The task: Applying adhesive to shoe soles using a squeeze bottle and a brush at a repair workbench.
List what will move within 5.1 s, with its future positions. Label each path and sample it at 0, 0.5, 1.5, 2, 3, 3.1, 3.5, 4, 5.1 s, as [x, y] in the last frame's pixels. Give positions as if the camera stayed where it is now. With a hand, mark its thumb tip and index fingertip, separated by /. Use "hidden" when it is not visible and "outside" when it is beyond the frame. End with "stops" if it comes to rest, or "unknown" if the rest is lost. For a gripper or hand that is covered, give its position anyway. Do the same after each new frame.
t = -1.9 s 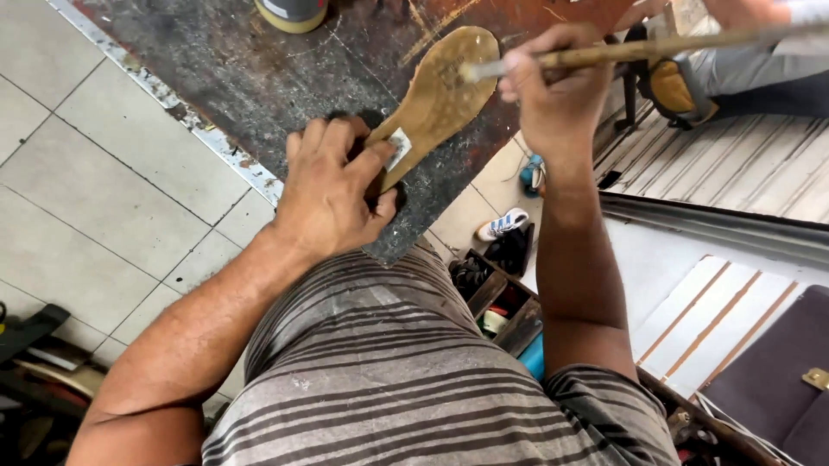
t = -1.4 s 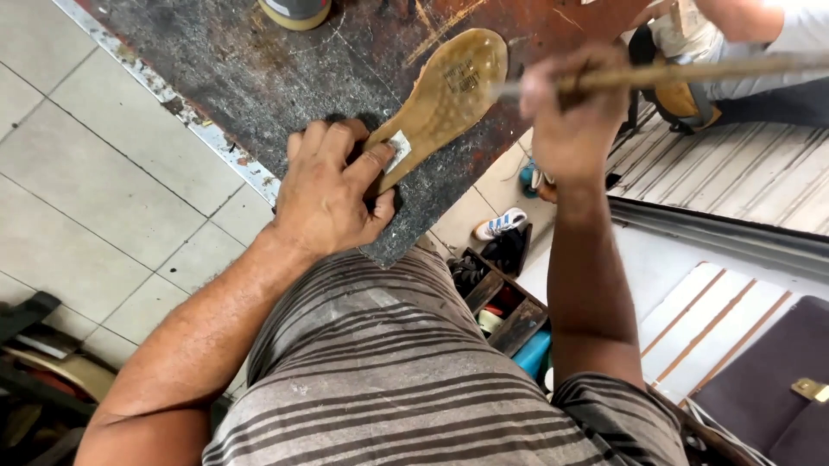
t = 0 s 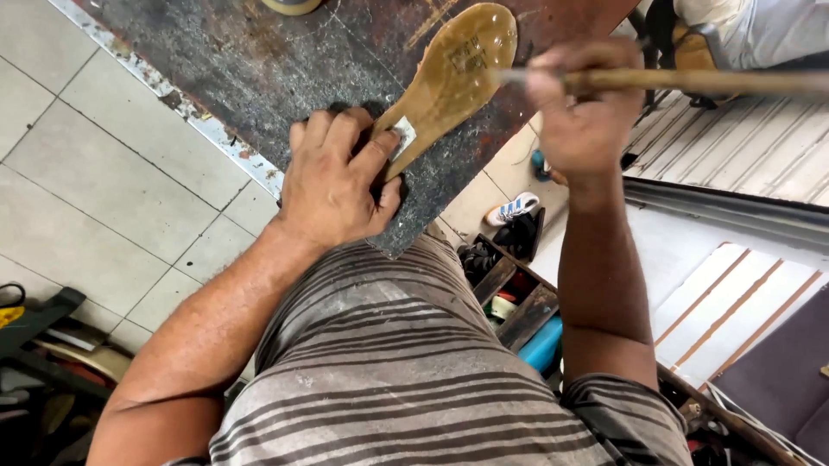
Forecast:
long wooden-handled glue brush: [667, 80] [676, 135] [696, 103] [701, 73] [672, 88] [653, 151] [775, 16] outside [700, 60]
left hand: [397, 176]/[388, 131] [399, 173]/[389, 127] [401, 172]/[393, 126] [394, 173]/[388, 127] [396, 178]/[390, 133] [396, 175]/[391, 132] [410, 173]/[396, 108] [377, 160]/[309, 42] [304, 44]/outside
right hand: [516, 74]/[539, 73] [537, 63]/[549, 70] [561, 61]/[583, 72] [557, 24]/[582, 31] [518, 69]/[526, 83] [506, 100]/[529, 109] outside outside [713, 21]/[626, 32]

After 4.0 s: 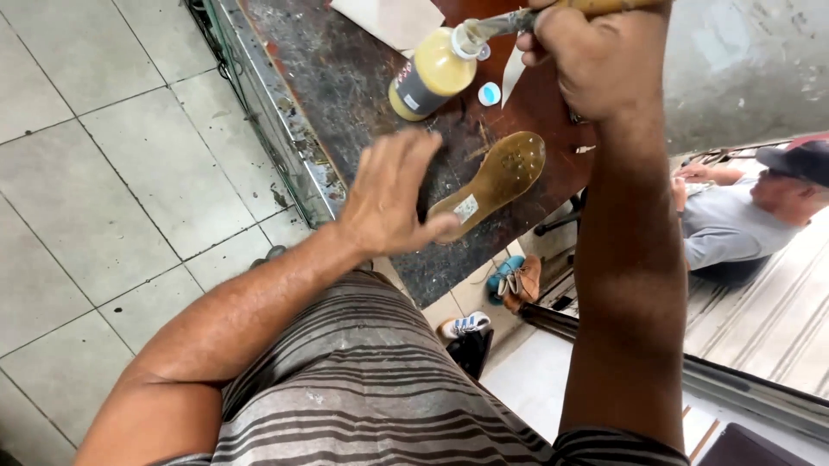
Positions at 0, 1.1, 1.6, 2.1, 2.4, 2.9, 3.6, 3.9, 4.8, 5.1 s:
long wooden-handled glue brush: [596, 5] [661, 193] [605, 189] [608, 206] [614, 207] [613, 208] [615, 208] [619, 211] stops
left hand: [459, 213]/[441, 135] [413, 137]/[391, 88] [445, 224]/[438, 202] [451, 215]/[459, 200] [460, 218]/[493, 186] [489, 197]/[503, 180] [474, 204]/[473, 194] [479, 210]/[471, 198] [457, 221]/[469, 196] [464, 220]/[468, 196]
right hand: [548, 11]/[530, 21] [666, 177]/[625, 174] [533, 175]/[549, 179] [535, 185]/[554, 188] [533, 187]/[556, 190] [532, 190]/[553, 191] stops

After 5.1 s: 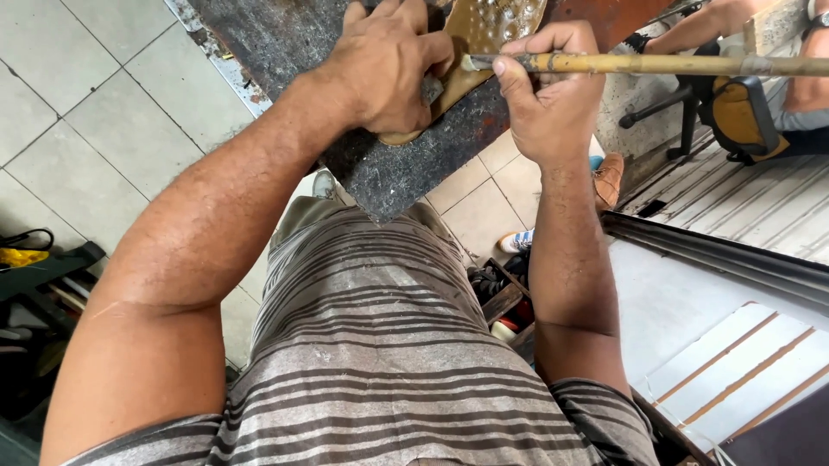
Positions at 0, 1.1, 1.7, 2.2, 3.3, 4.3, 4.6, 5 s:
long wooden-handled glue brush: [654, 65] [648, 58] [650, 59] [644, 57] [639, 48] stops
left hand: [424, 115]/[428, 79] [422, 115]/[423, 79] [421, 77]/[419, 75] [447, 87]/[418, 71] [433, 67]/[450, 49] [410, 82]/[436, 47] [461, 63]/[464, 46] [433, 85]/[455, 46]

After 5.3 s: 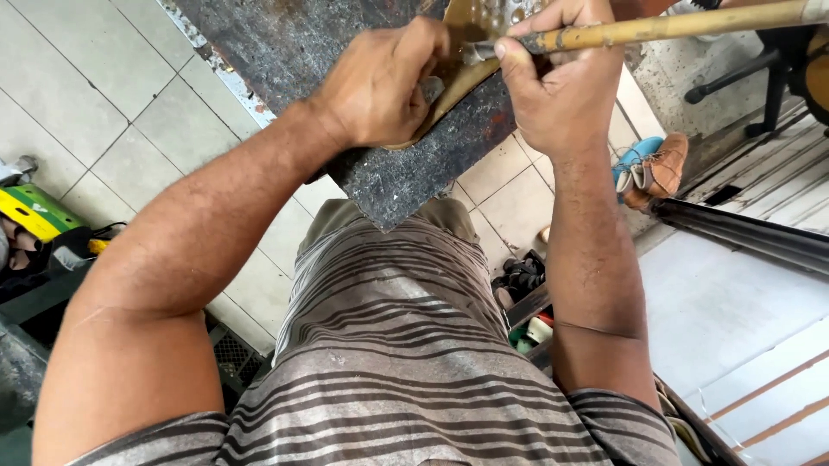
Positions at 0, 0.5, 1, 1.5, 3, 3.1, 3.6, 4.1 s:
long wooden-handled glue brush: [654, 28] [648, 27] [647, 27] [652, 24] [650, 9] [645, 8] [647, 18] [627, 22]
left hand: [413, 84]/[436, 57] [464, 66]/[462, 48] [426, 75]/[441, 55] [444, 73]/[456, 44] [454, 72]/[475, 44] [458, 70]/[470, 46] [391, 68]/[398, 44] [397, 116]/[393, 87]
right hand: [506, 37]/[524, 32] [502, 34]/[521, 33] [496, 35]/[518, 30] [496, 35]/[515, 34] [497, 26]/[509, 32] [495, 25]/[507, 34] [500, 28]/[503, 32] [498, 29]/[513, 34]

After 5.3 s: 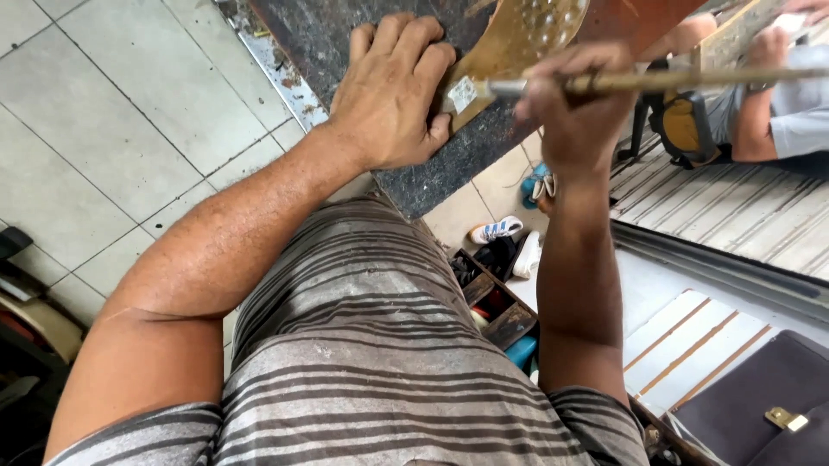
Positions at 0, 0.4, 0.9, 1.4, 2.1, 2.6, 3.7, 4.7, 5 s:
long wooden-handled glue brush: [661, 80] [660, 118] [650, 161] [618, 158] [631, 223] [619, 197] [613, 101] [761, 1] [759, 39]
left hand: [439, 112]/[445, 55] [435, 112]/[433, 72] [452, 138]/[438, 92] [449, 142]/[429, 65] [428, 135]/[433, 77] [400, 139]/[431, 75] [372, 115]/[400, 73] [458, 133]/[431, 76] [446, 135]/[430, 72]
right hand: [527, 70]/[548, 75] [527, 62]/[537, 70] [529, 88]/[539, 96] [481, 91]/[488, 117] [488, 134]/[497, 143] [476, 129]/[484, 136] [450, 97]/[468, 104] outside [595, 5]/[597, 16]

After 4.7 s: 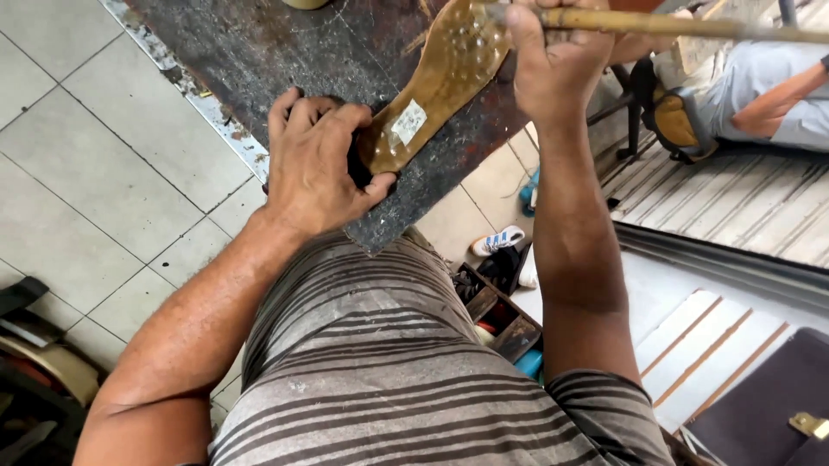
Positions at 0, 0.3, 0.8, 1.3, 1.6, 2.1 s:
long wooden-handled glue brush: [667, 26] [674, 61] outside outside [613, 50] [533, 208]
left hand: [396, 174]/[364, 124] [390, 175]/[362, 120] [394, 172]/[361, 121] [392, 169]/[365, 121] [392, 174]/[362, 121] [337, 200]/[346, 114]
right hand: [506, 15]/[518, 18] [517, 41]/[519, 51] outside outside [498, 54]/[489, 90] [390, 183]/[400, 202]

